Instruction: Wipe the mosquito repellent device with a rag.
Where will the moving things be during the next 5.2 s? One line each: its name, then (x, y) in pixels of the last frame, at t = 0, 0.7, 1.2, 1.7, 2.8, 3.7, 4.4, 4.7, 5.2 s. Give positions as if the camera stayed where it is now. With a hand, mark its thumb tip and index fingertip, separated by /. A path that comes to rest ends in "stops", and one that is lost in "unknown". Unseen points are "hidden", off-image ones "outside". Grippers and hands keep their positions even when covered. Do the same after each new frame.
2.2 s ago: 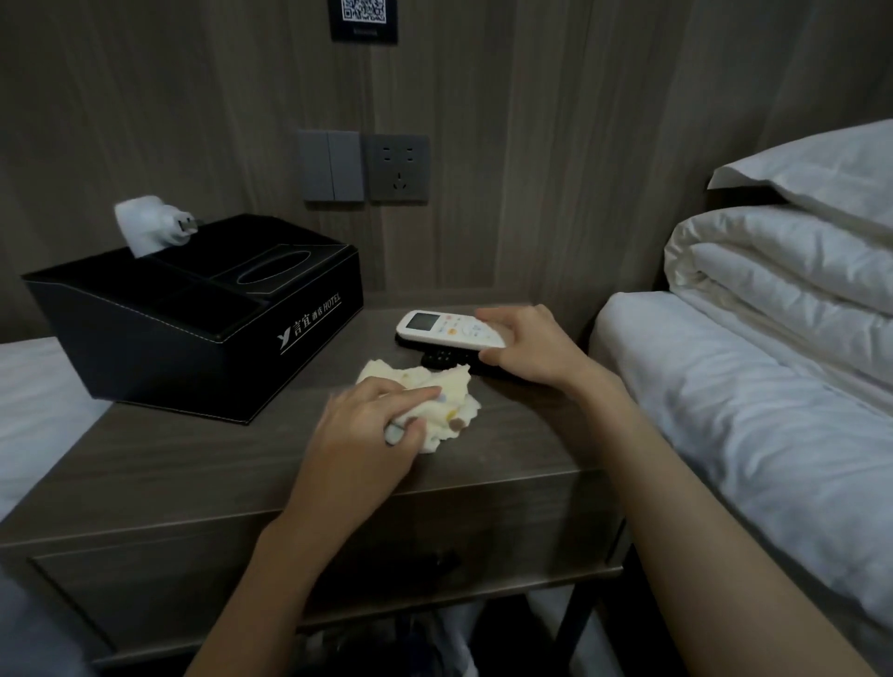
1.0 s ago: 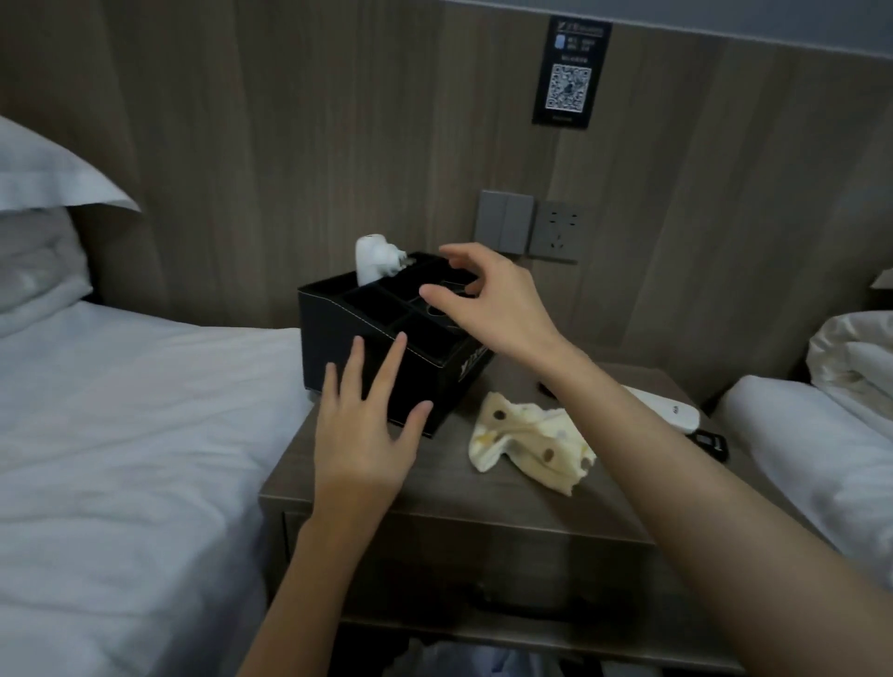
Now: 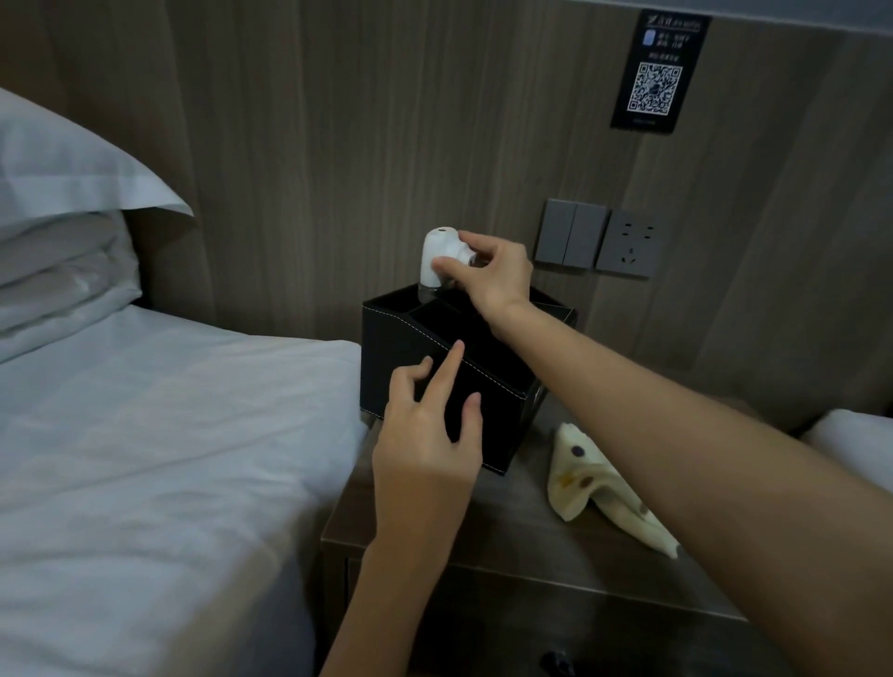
pale yellow dotted rag: (600, 484) (600, 484) (600, 484) (600, 484) (673, 491) (660, 499) (680, 494) (665, 479) (648, 506)
white plug-in mosquito repellent device: (444, 262) (577, 318) (673, 469) (598, 447) (632, 505) (618, 470) (608, 448) (639, 479) (611, 459)
left hand: (477, 394)/(458, 340) (575, 399)/(529, 320) (717, 563)/(672, 397) (639, 529)/(570, 366) (684, 581)/(611, 431) (643, 497)/(585, 411) (610, 473)/(572, 396) (660, 499)/(606, 415) (618, 481)/(579, 409)
right hand: (433, 262)/(460, 235) (593, 308)/(595, 274) (712, 471)/(677, 422) (628, 458)/(612, 429) (688, 476)/(672, 449) (681, 475)/(666, 439) (726, 477)/(711, 436) (694, 463)/(673, 406) (684, 501)/(666, 436)

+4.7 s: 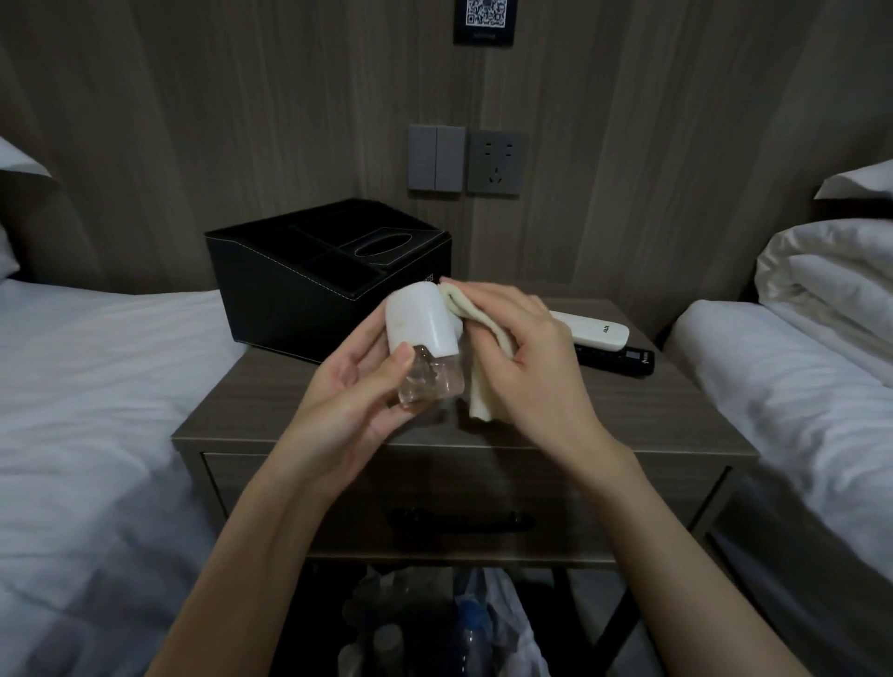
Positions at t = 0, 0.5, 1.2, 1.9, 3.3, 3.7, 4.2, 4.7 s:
pale yellow dotted rag: (479, 352) (469, 377) (473, 409) (493, 434) (452, 424) (478, 361) (445, 407) (457, 357)
white plug-in mosquito repellent device: (424, 342) (406, 332) (417, 333) (433, 344) (384, 324) (419, 345) (382, 328) (405, 340)
left hand: (419, 347)/(410, 299) (395, 342)/(389, 298) (407, 340)/(385, 290) (392, 347)/(402, 297) (346, 317)/(347, 289) (395, 337)/(392, 295) (359, 322)/(349, 289) (394, 333)/(376, 293)
right hand: (472, 324)/(446, 277) (473, 359)/(443, 303) (434, 348)/(445, 319) (471, 357)/(447, 330) (463, 402)/(428, 359) (480, 320)/(461, 280) (449, 386)/(416, 345) (464, 327)/(441, 274)

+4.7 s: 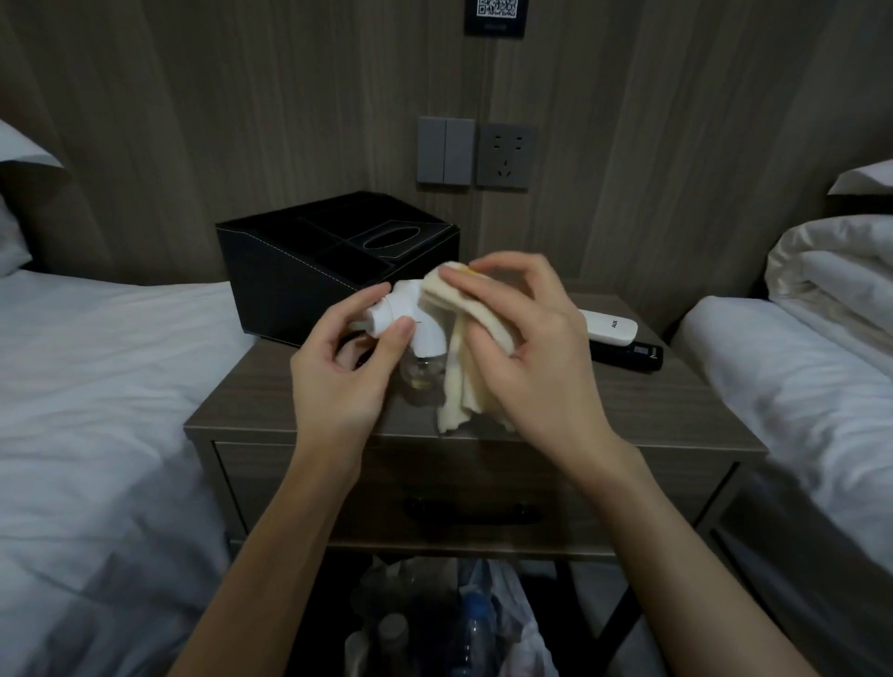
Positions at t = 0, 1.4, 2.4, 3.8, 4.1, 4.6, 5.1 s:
pale yellow dotted rag: (467, 349) (477, 373) (473, 398) (477, 338) (433, 377) (499, 386) (483, 357)
white plug-in mosquito repellent device: (416, 332) (398, 323) (413, 334) (382, 330) (377, 318) (398, 321) (425, 347)
left hand: (405, 325)/(387, 285) (392, 317)/(368, 286) (411, 338)/(399, 262) (380, 329)/(358, 282) (389, 328)/(363, 283) (411, 327)/(369, 266) (451, 370)/(428, 282)
right hand: (474, 320)/(452, 267) (464, 358)/(464, 299) (457, 343)/(441, 322) (475, 330)/(488, 265) (440, 365)/(419, 303) (505, 380)/(475, 338) (492, 339)/(448, 316)

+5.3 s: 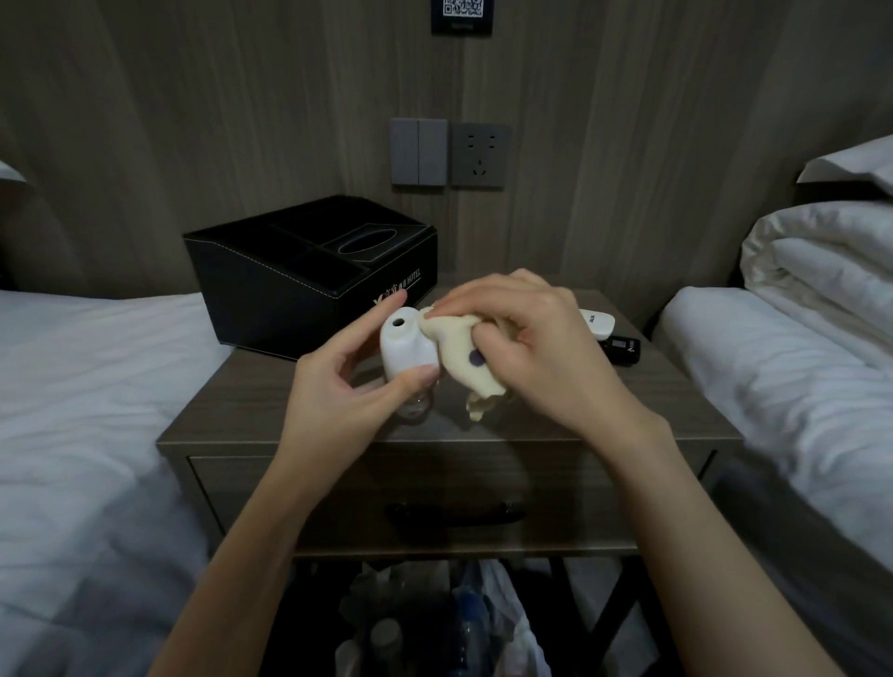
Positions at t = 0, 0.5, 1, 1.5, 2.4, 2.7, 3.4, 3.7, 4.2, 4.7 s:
pale yellow dotted rag: (465, 357) (488, 337) (427, 374) (437, 368) (449, 387) (449, 387) (449, 387) (449, 387) (438, 360) (431, 351)
white plug-in mosquito repellent device: (409, 355) (415, 354) (386, 370) (397, 368) (358, 327) (385, 332) (425, 337) (377, 331) (348, 332) (378, 336)
left hand: (434, 379)/(407, 291) (436, 385)/(393, 284) (417, 380)/(382, 298) (434, 383)/(397, 301) (390, 344)/(329, 265) (423, 338)/(355, 268) (445, 384)/(422, 285) (407, 364)/(365, 277) (384, 361)/(337, 284) (406, 371)/(377, 297)
right hand: (481, 328)/(432, 316) (503, 309)/(457, 287) (444, 356)/(393, 346) (454, 347)/(404, 335) (454, 331)/(434, 281) (409, 338)/(411, 270) (450, 349)/(428, 295) (462, 299)/(453, 257) (443, 331)/(435, 318) (437, 329)/(416, 308)

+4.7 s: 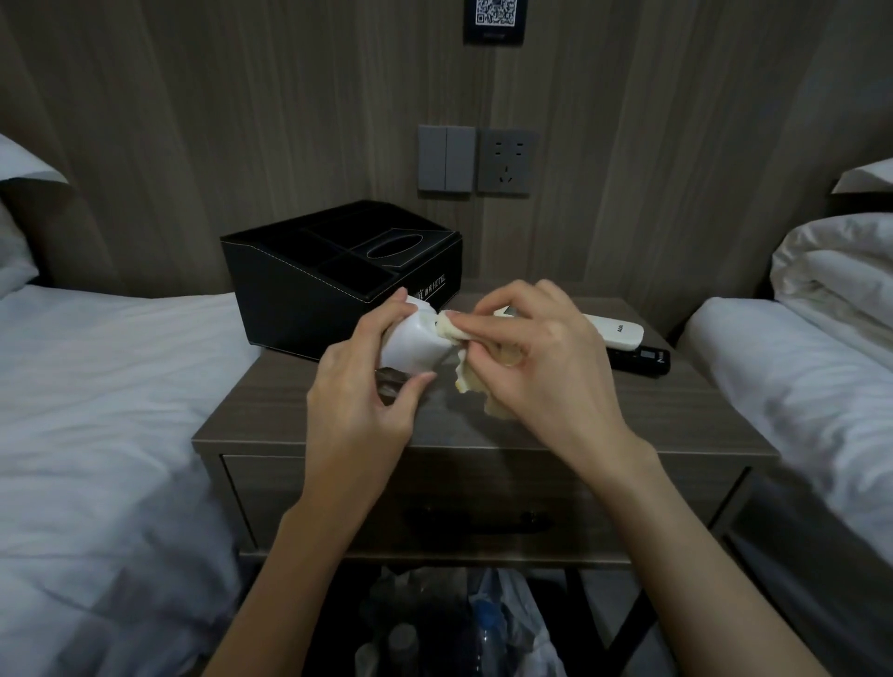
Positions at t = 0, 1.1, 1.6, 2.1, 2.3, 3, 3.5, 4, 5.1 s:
pale yellow dotted rag: (477, 360) (488, 347) (488, 372) (486, 370) (511, 351) (513, 377) stops
white plug-in mosquito repellent device: (413, 342) (420, 342) (417, 338) (428, 336) (438, 342) (405, 320) (463, 322) (590, 339) (590, 341)
left hand: (438, 377)/(414, 304) (443, 378)/(423, 300) (423, 376)/(411, 297) (421, 371)/(437, 320) (428, 382)/(440, 315) (439, 360)/(383, 285) (486, 358)/(450, 283) (532, 362)/(509, 310) (442, 374)/(438, 319)
right hand: (471, 336)/(450, 315) (482, 330)/(463, 324) (468, 344)/(443, 334) (475, 329)/(446, 322) (508, 307)/(478, 300) (475, 310)/(461, 286) (474, 322)/(474, 274) (596, 325)/(598, 294) (573, 344)/(573, 298)

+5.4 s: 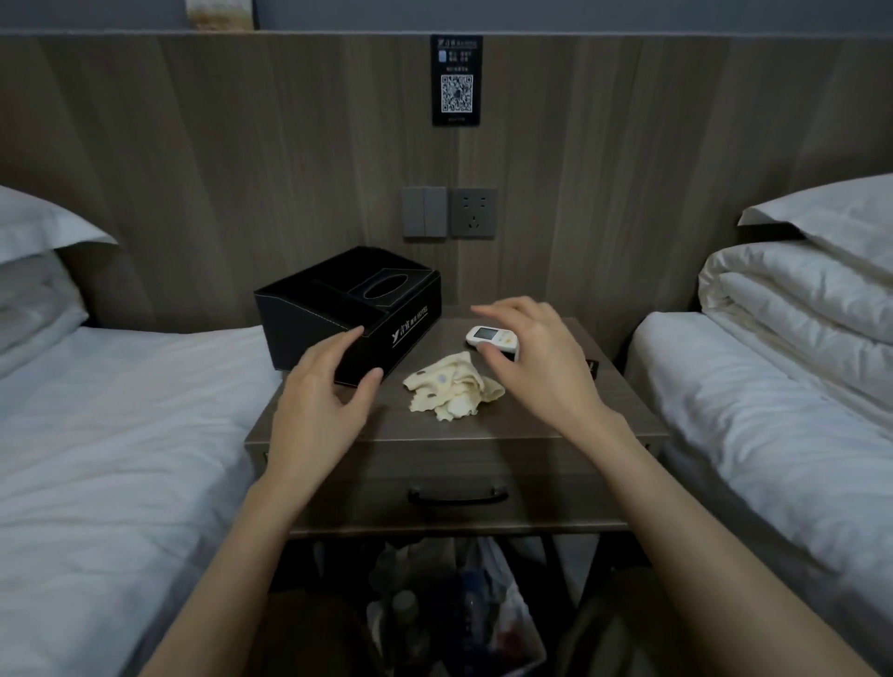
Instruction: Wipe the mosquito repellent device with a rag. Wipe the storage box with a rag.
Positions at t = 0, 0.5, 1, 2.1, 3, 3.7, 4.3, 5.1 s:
pale yellow dotted rag: (452, 387) (452, 387) (431, 377) (438, 377) (263, 326) (261, 369) (283, 326) (263, 298)
black leather storage box: (349, 311) (349, 311) (348, 305) (342, 358) stops
left hand: (375, 370)/(361, 325) (391, 340)/(366, 304) (378, 338)/(376, 310) (291, 391)/(301, 372) (228, 341)/(197, 309) (207, 373)/(219, 313) (209, 365)/(218, 309) (207, 365)/(207, 313)
right hand: (482, 341)/(475, 304) (457, 342)/(447, 307) (451, 403)/(447, 392) (464, 387)/(457, 362) (296, 347)/(284, 331) (304, 384)/(269, 371) (304, 342)/(290, 355) (316, 326)/(274, 308)

